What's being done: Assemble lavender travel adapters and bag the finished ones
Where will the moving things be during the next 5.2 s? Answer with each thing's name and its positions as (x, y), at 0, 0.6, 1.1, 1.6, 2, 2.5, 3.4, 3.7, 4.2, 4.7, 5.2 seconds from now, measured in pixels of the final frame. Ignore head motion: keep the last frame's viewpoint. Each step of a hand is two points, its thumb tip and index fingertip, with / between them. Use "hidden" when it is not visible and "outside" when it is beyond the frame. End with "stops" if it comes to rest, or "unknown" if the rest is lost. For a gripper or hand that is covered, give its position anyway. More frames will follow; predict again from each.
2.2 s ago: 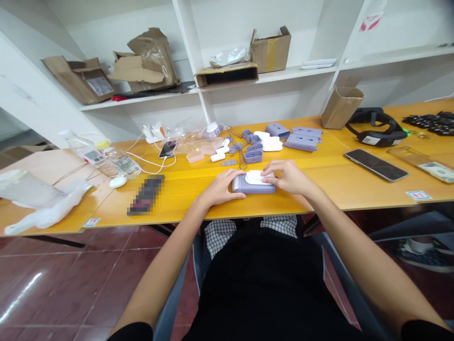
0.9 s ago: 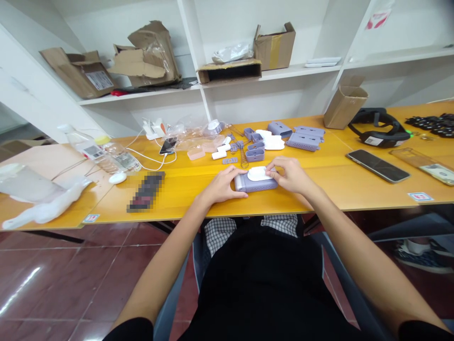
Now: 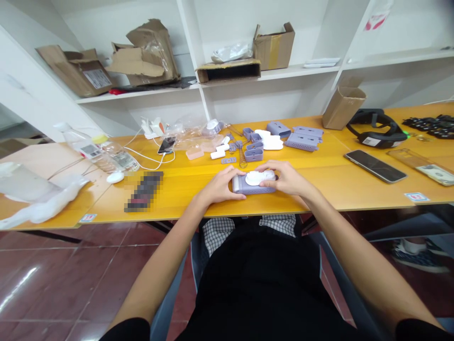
lavender adapter body: (254, 188) (254, 187) (255, 187) (255, 185) (255, 186) (254, 185) (251, 175) stops
white oval cover: (258, 177) (256, 177) (258, 177) (257, 175) (257, 176) (257, 175) (253, 176) (248, 177) (250, 177) (249, 177) (253, 169)
left hand: (246, 198)/(246, 177) (247, 198)/(245, 178) (247, 198)/(245, 178) (246, 196)/(244, 177) (246, 197)/(246, 174) (247, 199)/(246, 173) (248, 188)/(244, 162) (254, 185)/(242, 166) (258, 185)/(245, 164) (256, 184)/(247, 166) (248, 185)/(244, 164)
right hand: (258, 183)/(254, 174) (256, 182)/(253, 173) (266, 176)/(269, 176) (266, 173)/(269, 176) (267, 176)/(268, 174) (267, 179)/(268, 176) (264, 190)/(257, 164) (257, 193)/(254, 168) (255, 191)/(252, 166) (253, 191)/(250, 168) (260, 182)/(259, 163)

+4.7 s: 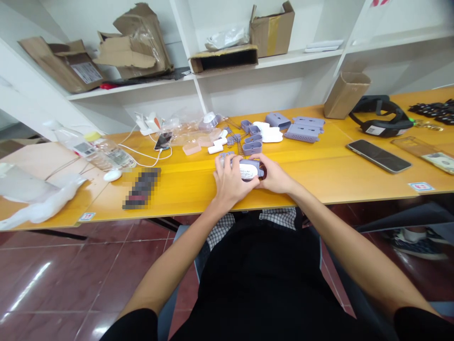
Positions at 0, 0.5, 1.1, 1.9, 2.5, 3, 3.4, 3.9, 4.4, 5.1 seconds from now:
lavender adapter body: (248, 169) (249, 170) (253, 170) (254, 171) (254, 171) (245, 170) (239, 179) (231, 183) stops
white oval cover: (248, 171) (251, 163) (254, 162) (257, 162) (257, 162) (247, 162) (239, 171) (232, 174) stops
small flat lavender plate: (226, 155) (226, 155) (226, 155) (226, 155) (226, 155) (226, 155) (226, 155) (226, 155) (223, 158) (191, 141)
metal coil spring: (239, 150) (239, 150) (239, 150) (239, 150) (239, 150) (239, 150) (239, 150) (242, 150) (263, 159) (259, 153)
lavender hollow end cap: (252, 148) (252, 148) (252, 148) (252, 148) (252, 148) (252, 148) (252, 148) (257, 145) (278, 148) (278, 146)
lavender hollow end cap: (253, 139) (253, 139) (253, 139) (253, 139) (253, 139) (253, 139) (253, 139) (252, 139) (262, 144) (262, 144)
left hand: (255, 178)/(245, 160) (246, 179)/(242, 158) (247, 180)/(241, 160) (229, 174)/(227, 162) (229, 175)/(227, 162) (227, 164)/(232, 157) (235, 185)/(235, 163) (208, 162)/(217, 156) (220, 160)/(223, 162) (200, 149)/(200, 156)
right hand: (251, 186)/(248, 162) (258, 176)/(257, 156) (261, 172)/(263, 159) (274, 166)/(273, 156) (274, 167)/(272, 156) (266, 170)/(266, 161) (258, 164)/(256, 161) (249, 163)/(247, 165) (269, 168)/(269, 159) (262, 158)/(261, 161)

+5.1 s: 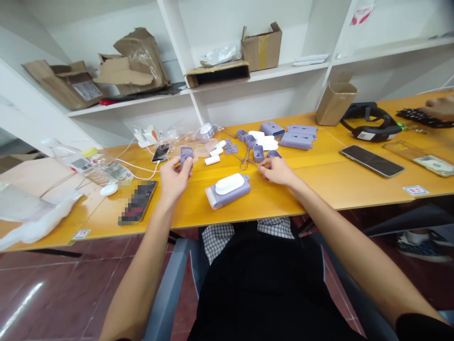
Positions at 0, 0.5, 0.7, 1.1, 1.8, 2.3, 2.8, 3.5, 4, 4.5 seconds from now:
lavender adapter body: (229, 192) (231, 174) (233, 167) (225, 167) stops
white oval cover: (230, 184) (232, 168) (235, 162) (224, 161) stops
small flat lavender plate: (187, 155) (246, 186) (265, 188) (264, 180) (262, 175) (264, 175) (255, 167) (261, 174) stops
metal coil spring: (254, 163) (253, 163) (256, 164) (259, 169) (267, 169) (263, 164) (262, 163) (270, 163) (263, 161) (265, 164)
lavender hollow end cap: (274, 154) (274, 154) (275, 154) (290, 158) (300, 160) stops
lavender hollow end cap: (259, 152) (259, 152) (261, 152) (278, 155) (287, 158) stops
left hand: (196, 161)/(196, 167) (246, 190)/(249, 190) (262, 190)/(263, 191) (261, 182)/(261, 180) (257, 177)/(257, 176) (260, 178)/(259, 179) (256, 171)/(257, 170) (261, 176)/(264, 177) (263, 173)/(260, 179) (256, 177)/(262, 176)
right hand: (259, 167)/(258, 169) (259, 169)/(258, 172) (262, 170)/(260, 174) (269, 179)/(269, 182) (282, 180)/(280, 176) (269, 177)/(263, 165) (273, 171)/(263, 168) (276, 170)/(270, 174) (264, 172)/(263, 175) (265, 174)/(266, 179)

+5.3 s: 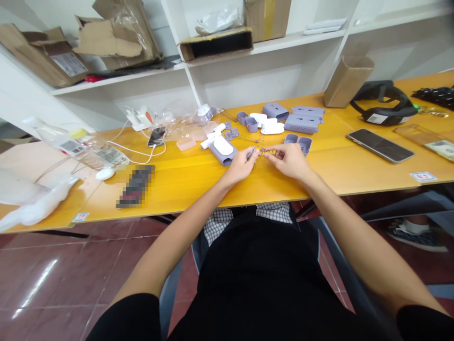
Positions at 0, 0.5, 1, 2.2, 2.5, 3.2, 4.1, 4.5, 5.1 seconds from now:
small flat lavender plate: (250, 153) (247, 151) (249, 153) (251, 156) (250, 154) (252, 154) (259, 169) (253, 173) (255, 171)
metal coil spring: (265, 151) (261, 148) (267, 150) (269, 147) (268, 146) (263, 158) (275, 147) (276, 159) (274, 158)
left hand: (260, 149)/(258, 158) (257, 147)/(258, 154) (260, 148)/(260, 157) (263, 150)/(262, 156) (260, 147)/(260, 155) (261, 151)/(262, 160) (259, 169)/(262, 165) (257, 180)/(258, 168) unknown
right hand: (264, 155)/(263, 153) (260, 152)/(261, 158) (258, 160)/(269, 156) (265, 158)/(266, 156) (269, 156)/(264, 158) (266, 167)/(261, 165) (271, 148)/(268, 147) (278, 135)/(276, 132) (271, 154)/(270, 148)

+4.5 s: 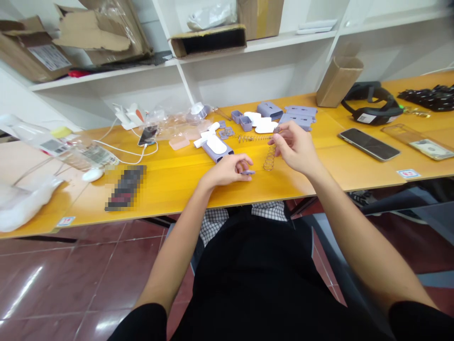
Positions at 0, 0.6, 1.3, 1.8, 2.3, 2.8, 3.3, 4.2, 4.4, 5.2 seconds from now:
small flat lavender plate: (248, 172) (249, 171) (252, 170) (249, 169) (251, 169) (255, 168) stops
right hand: (271, 134)/(270, 132) (265, 154)/(264, 148) (255, 159)/(258, 157) (251, 168)/(258, 160) (254, 164)/(263, 158) (256, 163)/(264, 159) (255, 163)/(259, 159) (253, 166)/(258, 160) (254, 165)/(258, 160) (251, 165)/(261, 163)

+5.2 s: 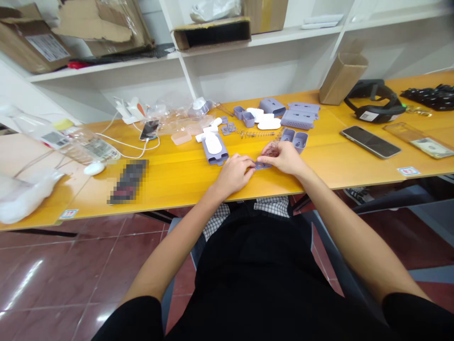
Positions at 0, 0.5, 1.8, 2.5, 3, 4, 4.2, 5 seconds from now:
metal coil spring: (269, 152) (270, 152) (270, 151) (270, 153) (269, 155) (254, 149) (261, 147) (260, 149)
right hand: (254, 161)/(263, 159) (257, 159)/(263, 157) (255, 161)/(264, 159) (256, 161)/(262, 160) (260, 166)/(261, 162) (259, 168)/(260, 155) (263, 166)/(261, 153) (270, 165)/(264, 159)

